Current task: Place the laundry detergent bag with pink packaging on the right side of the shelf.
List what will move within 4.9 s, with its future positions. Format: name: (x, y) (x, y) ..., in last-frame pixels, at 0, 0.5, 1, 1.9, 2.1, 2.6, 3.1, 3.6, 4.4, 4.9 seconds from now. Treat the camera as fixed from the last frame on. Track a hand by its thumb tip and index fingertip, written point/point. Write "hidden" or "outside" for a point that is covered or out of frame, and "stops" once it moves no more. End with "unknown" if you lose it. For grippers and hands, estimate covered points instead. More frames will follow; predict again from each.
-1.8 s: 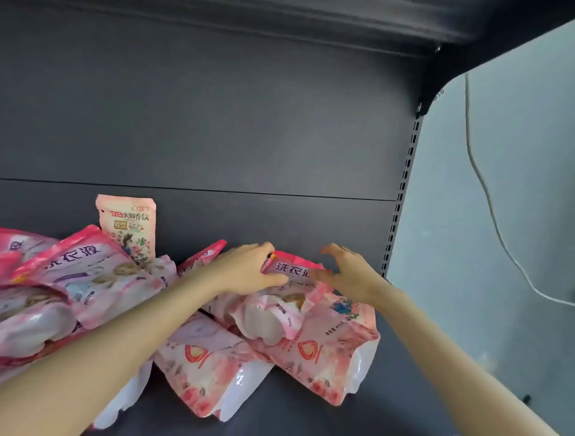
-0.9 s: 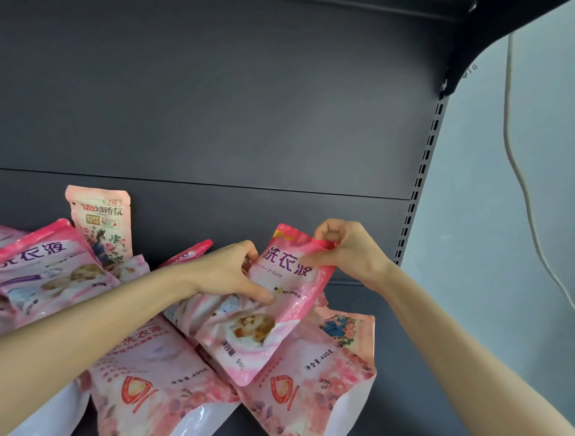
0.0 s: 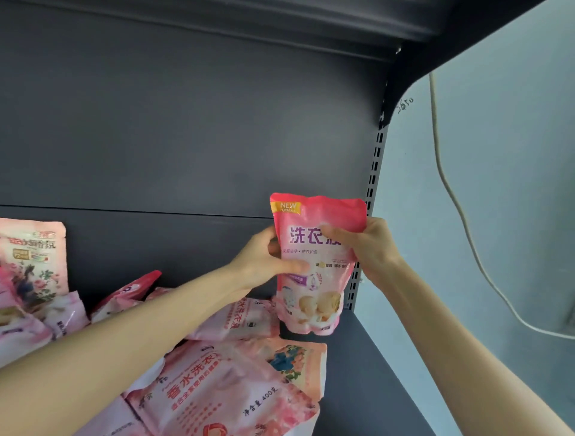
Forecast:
bright pink detergent pouch with baby picture: (314, 263) (323, 264) (322, 264) (292, 296) stops
pale pink floral detergent pouch: (225, 393) (225, 393) (225, 393) (225, 393) (225, 393) outside outside (226, 372) (352, 279) (350, 292)
left hand: (308, 270)/(302, 236) (309, 286)/(309, 258) (310, 282)/(306, 263) (237, 266)/(236, 239) (190, 312)/(195, 282) outside/(177, 397) (181, 435)/(153, 406) (242, 326)/(181, 210) (325, 259)/(325, 240) (315, 260)/(315, 258)
right hand: (319, 232)/(327, 226) (328, 240)/(330, 235) (330, 247)/(333, 236) (298, 242)/(298, 225) (259, 286)/(265, 262) outside/(243, 419) outside/(230, 412) (265, 405)/(286, 333) (333, 304)/(344, 270) (324, 318)/(328, 285)

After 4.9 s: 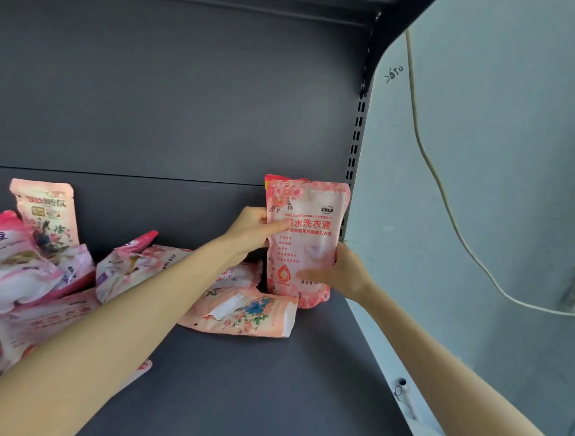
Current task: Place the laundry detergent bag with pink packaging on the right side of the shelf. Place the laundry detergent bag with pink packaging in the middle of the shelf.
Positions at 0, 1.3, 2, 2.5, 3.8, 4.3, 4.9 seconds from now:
pale pink floral detergent pouch: (305, 243) (304, 229) stops
small peach detergent pouch: (247, 315) (264, 329) (292, 315) (311, 276) stops
bright pink detergent pouch with baby picture: (126, 268) (126, 268) (126, 268) (126, 268) (126, 268) (128, 279) (145, 286)
left hand: (290, 222)/(292, 220) (230, 327)/(219, 313) (261, 334)/(260, 306) (283, 272)/(288, 268) (123, 279)/(123, 270) (107, 253)/(105, 249) (129, 268)/(124, 259)
right hand: (296, 274)/(305, 247) (250, 346)/(271, 335) (290, 352)/(306, 309) (307, 316)/(325, 281) (196, 289)/(209, 275) (104, 265)/(145, 273) (143, 297)/(145, 277)

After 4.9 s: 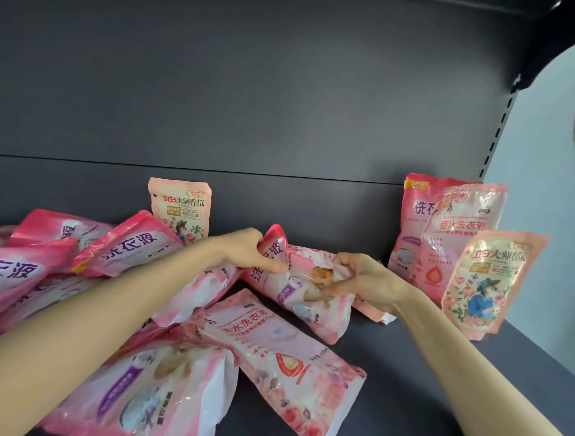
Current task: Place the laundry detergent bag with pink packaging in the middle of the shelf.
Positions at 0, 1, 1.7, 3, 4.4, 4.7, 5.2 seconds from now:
bright pink detergent pouch with baby picture: (301, 288) (305, 253) (265, 236) (278, 245) stops
pale pink floral detergent pouch: (283, 360) (283, 360) (283, 360) (283, 360) outside (455, 386) (552, 317)
left hand: (292, 270)/(263, 259) (308, 238)/(294, 195) (266, 202)/(259, 193) (258, 218)/(241, 234) (330, 422)/(322, 399) (465, 404)/(463, 364) (546, 334)/(544, 303)
right hand: (322, 300)/(327, 281) (313, 281)/(310, 249) (273, 258)/(282, 241) (292, 275)/(305, 250) outside (518, 394)/(478, 365) outside

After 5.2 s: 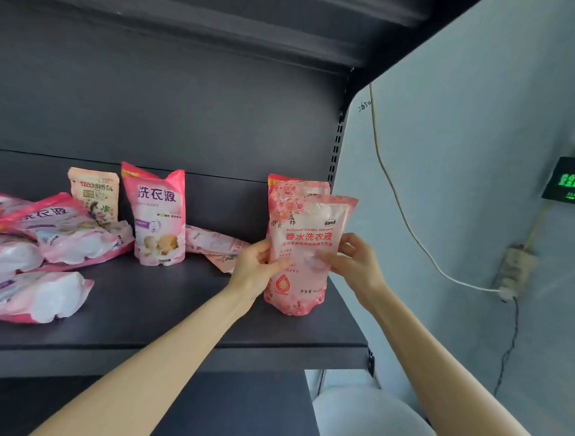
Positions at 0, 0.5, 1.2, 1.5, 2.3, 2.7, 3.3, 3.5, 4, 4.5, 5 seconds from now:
pale pink floral detergent pouch: (305, 254) (313, 250) (326, 249) stops
pale pink floral detergent pouch: (214, 243) (214, 243) (214, 243) (214, 243) (214, 243) (214, 243) (206, 250) (208, 253) (202, 252) (188, 232) (179, 204)
left hand: (293, 261)/(292, 242) (305, 283)/(294, 256) (309, 280)/(300, 269) (291, 289)/(288, 274) (202, 269)/(200, 263) (200, 261)/(203, 263) (203, 254)/(197, 262) (208, 260)/(199, 264) (198, 254)/(195, 247) (179, 223)/(195, 223) (201, 220)/(194, 215)
right hand: (315, 253)/(326, 245) (319, 257)/(332, 244) (341, 275)/(347, 258) (341, 300)/(341, 279) (224, 267)/(232, 262) (223, 260)/(231, 282) (217, 263)/(223, 281) (218, 264)/(230, 255) (226, 267)/(228, 255) (217, 251)/(225, 234) (222, 189)/(234, 189)

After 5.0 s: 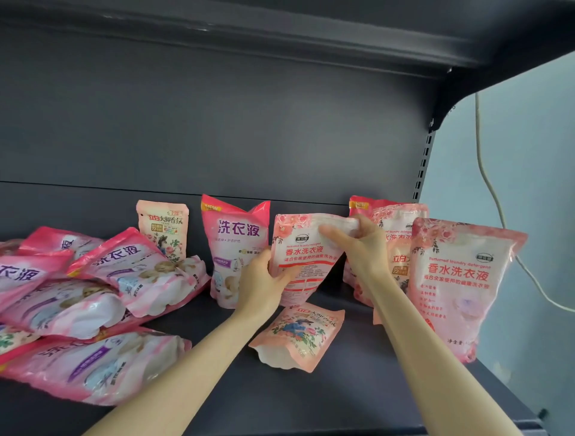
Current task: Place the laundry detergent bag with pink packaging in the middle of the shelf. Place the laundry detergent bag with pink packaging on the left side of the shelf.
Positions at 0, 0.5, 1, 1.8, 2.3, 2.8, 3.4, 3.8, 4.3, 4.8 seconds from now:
pale pink floral detergent pouch: (305, 256) (315, 249) (310, 244) (310, 226) stops
small peach detergent pouch: (299, 335) (299, 335) (299, 335) (304, 337) (306, 309) (313, 284) (311, 281) stops
left hand: (297, 260)/(288, 254) (305, 276)/(291, 260) (300, 266)/(288, 255) (300, 323)/(281, 301) (302, 316)/(290, 272) (297, 320)/(284, 274) (289, 324)/(278, 298) (263, 311)/(253, 293) (92, 277)/(97, 254) (106, 258)/(91, 251)
right hand: (323, 223)/(338, 223) (320, 241)/(331, 239) (315, 250)/(329, 230) (311, 323)/(323, 304) (319, 308)/(331, 292) (324, 297)/(333, 278) (328, 319)/(338, 292) (302, 316)/(303, 294) (147, 283)/(161, 278) (103, 274)/(121, 263)

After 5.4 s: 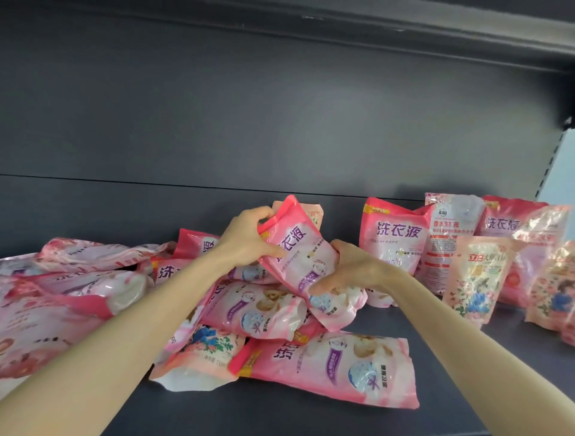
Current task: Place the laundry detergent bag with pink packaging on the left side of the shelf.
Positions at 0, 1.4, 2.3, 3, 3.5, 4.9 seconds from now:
bright pink detergent pouch with baby picture: (307, 263) (377, 267) (392, 264) stops
bright pink detergent pouch with baby picture: (332, 367) (332, 367) (343, 371) (349, 430) (402, 411) (472, 305)
left hand: (286, 254)/(278, 230) (360, 261)/(351, 247) (313, 350)/(289, 346) (320, 411)/(248, 362) (394, 391)/(354, 331) (458, 345)/(435, 330)
right hand: (310, 295)/(315, 261) (376, 316)/(384, 287) (353, 366)/(386, 364) outside/(388, 418) outside/(466, 427) (527, 385)/(508, 353)

